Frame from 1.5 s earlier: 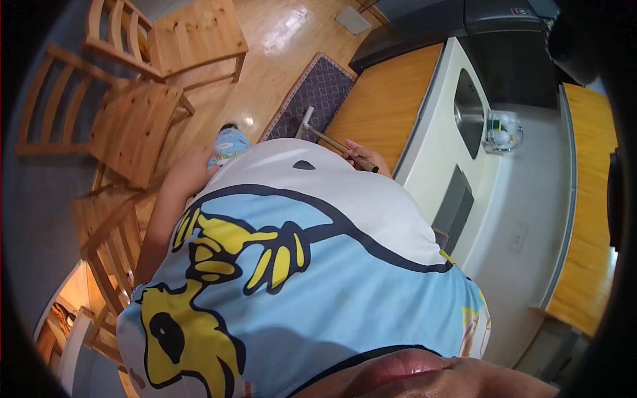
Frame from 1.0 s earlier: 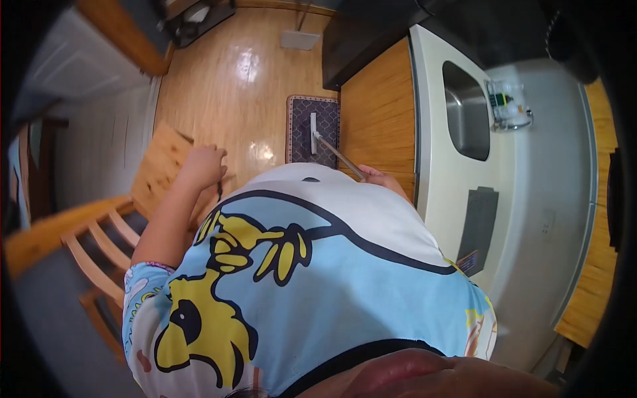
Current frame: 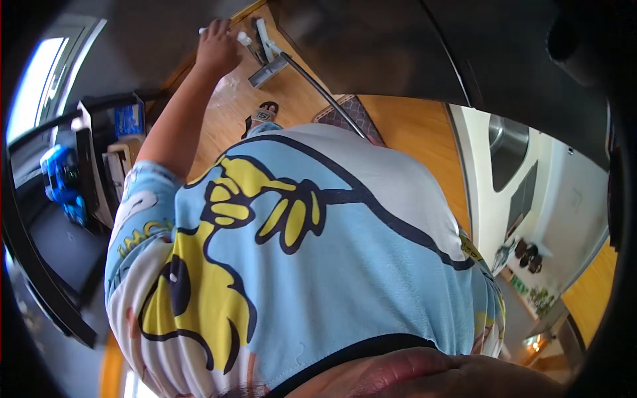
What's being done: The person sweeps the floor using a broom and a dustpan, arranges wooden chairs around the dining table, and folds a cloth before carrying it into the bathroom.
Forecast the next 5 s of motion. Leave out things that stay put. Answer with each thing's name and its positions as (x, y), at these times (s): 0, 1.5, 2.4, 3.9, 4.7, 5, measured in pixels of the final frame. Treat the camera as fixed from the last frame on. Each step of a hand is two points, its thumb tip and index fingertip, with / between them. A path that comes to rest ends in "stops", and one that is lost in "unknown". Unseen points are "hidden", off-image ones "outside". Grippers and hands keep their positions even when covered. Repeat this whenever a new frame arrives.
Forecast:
broom with metal handle: (311, 80) (348, 188) (354, 259) (453, 234) (487, 235) (494, 215)
long-handled white dustpan: (265, 70) (348, 144) (386, 227) (478, 214) (505, 186) (511, 169)
left hand: (235, 47)/(237, 20) (382, 109)/(385, 94) (430, 267)/(433, 267) (517, 237)/(521, 232) (535, 218)/(539, 211) (540, 192)/(543, 186)
right hand: (372, 147)/(368, 134) (316, 269)/(315, 267) (302, 272)/(299, 269) (454, 231)/(455, 233) (480, 247)/(481, 251) (491, 219)/(492, 224)

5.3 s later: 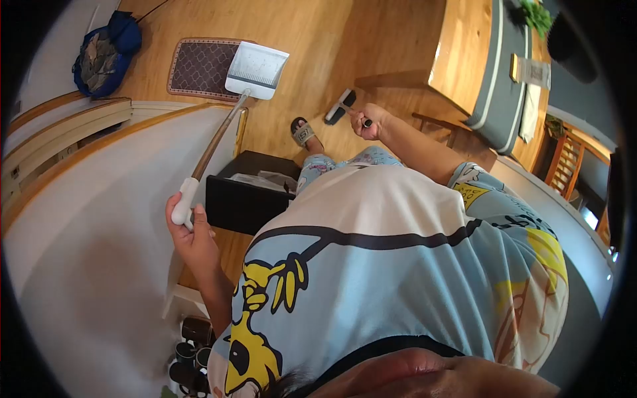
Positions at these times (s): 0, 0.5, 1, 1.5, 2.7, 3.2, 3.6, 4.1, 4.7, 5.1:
broom with metal handle: (352, 113) outside outside (86, 48) outside hidden hidden outside hidden outside
long-handled white dustpan: (255, 75) (222, 57) (190, 67) (175, 77) (147, 41) (136, 34) (134, 42) (144, 44) stops
left hand: (198, 207)/(178, 194) (130, 148)/(111, 142) (97, 106)/(89, 112) (70, 100)/(67, 106) unknown
right hand: (350, 111)/(356, 112) outside outside (94, 47)/(94, 43) unknown

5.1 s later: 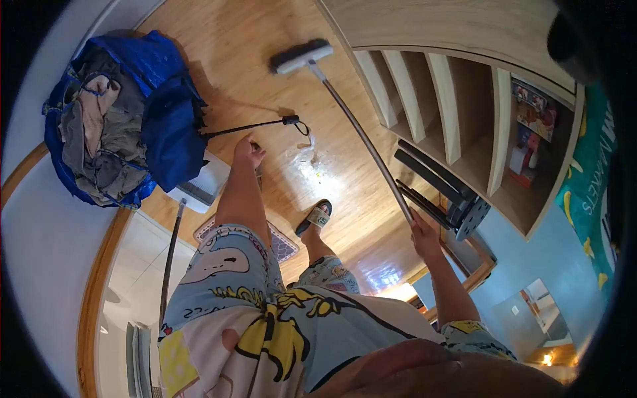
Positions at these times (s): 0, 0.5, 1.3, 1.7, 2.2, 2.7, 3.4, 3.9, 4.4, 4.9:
broom with metal handle: (353, 121) (350, 85) (374, 162) (235, 87) (324, 172) (377, 223) (388, 189) (412, 278) (405, 216) (356, 282)
long-handled white dustpan: (196, 188) (196, 188) (196, 188) (196, 188) (194, 184) (196, 186) (199, 187) (217, 175) (244, 152) (255, 145)
dark blue folding umbrella: (177, 135) (174, 138) (78, 153) (85, 185) stops
right hand: (411, 219)/(410, 207) (390, 149)/(387, 134) (445, 249)/(442, 230) (308, 150)/(294, 121) (396, 221)/(382, 199) (401, 262)/(398, 247) (395, 230)/(394, 215) (393, 321)/(392, 310) (396, 251)/(401, 234) (352, 320)/(357, 307)

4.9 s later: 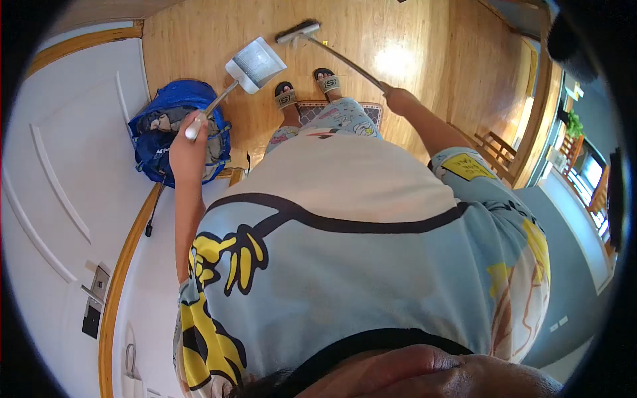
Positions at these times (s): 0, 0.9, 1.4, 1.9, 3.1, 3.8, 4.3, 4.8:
broom with metal handle: (343, 60) (366, 41) (373, 83) (348, 94) (308, 101) (289, 105) (370, 82) (288, 102)
long-handled white dustpan: (254, 67) (254, 69) (260, 71) (259, 71) (249, 75) (247, 80) (249, 75) (252, 74)
left hand: (205, 122)/(197, 114) (209, 104)/(204, 93) (222, 96)/(213, 86) (227, 88)/(222, 79) (230, 93)/(228, 77) (226, 95)/(224, 89) (224, 92)/(220, 78) (232, 82)/(227, 71)
right hand: (385, 95)/(381, 81) (385, 78)/(386, 76) (397, 134)/(396, 125) (347, 135)/(347, 137) (306, 150)/(302, 141) (292, 149)/(295, 143) (363, 123)/(365, 113) (303, 154)/(300, 149)

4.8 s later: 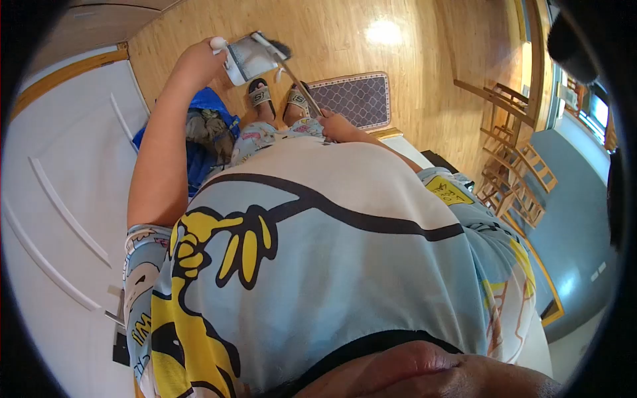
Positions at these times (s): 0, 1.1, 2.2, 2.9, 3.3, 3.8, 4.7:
broom with metal handle: (290, 75) (235, 114) (260, 92) (196, 78) (276, 25) (204, 25) outside
long-handled white dustpan: (247, 60) (226, 63) (216, 59) (208, 55) (193, 54) (191, 53) (164, 38)
left hand: (226, 51)/(219, 45) (173, 87)/(176, 74) (126, 84)/(128, 75) (117, 81)/(117, 73) (102, 80)/(100, 77) (101, 78)/(99, 76) (69, 58)/(66, 62)
right hand: (317, 123)/(313, 120) (268, 123)/(268, 129) (308, 141)/(307, 135) (283, 104)/(281, 108) (295, 60)/(297, 57) (278, 65)/(273, 61) (205, 29)/(206, 28)

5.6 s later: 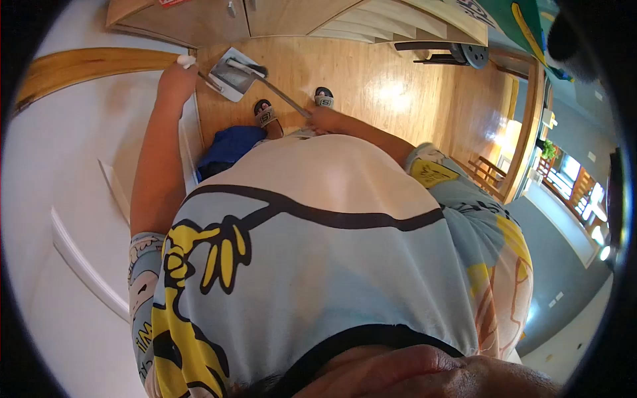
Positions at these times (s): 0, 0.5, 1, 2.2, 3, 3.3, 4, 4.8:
broom with metal handle: (276, 91) (256, 89) (238, 102) (141, 76) (369, 132) hidden hidden hidden
long-handled white dustpan: (230, 77) (232, 77) (230, 78) (215, 70) (215, 70) hidden hidden hidden
left hand: (195, 65)/(186, 68) (193, 69)/(184, 76) (178, 97)/(170, 101) (139, 69)/(126, 47) (408, 138)/(416, 126) (434, 153)/(439, 147) (464, 129)/(461, 126) (488, 177)/(485, 177)
right hand: (307, 123)/(302, 119) (291, 114)/(290, 113) (261, 110)/(268, 113) (258, 76)/(259, 83) (430, 197)/(431, 192) (410, 243)/(407, 245) (437, 214)/(435, 212) (437, 229)/(432, 227)

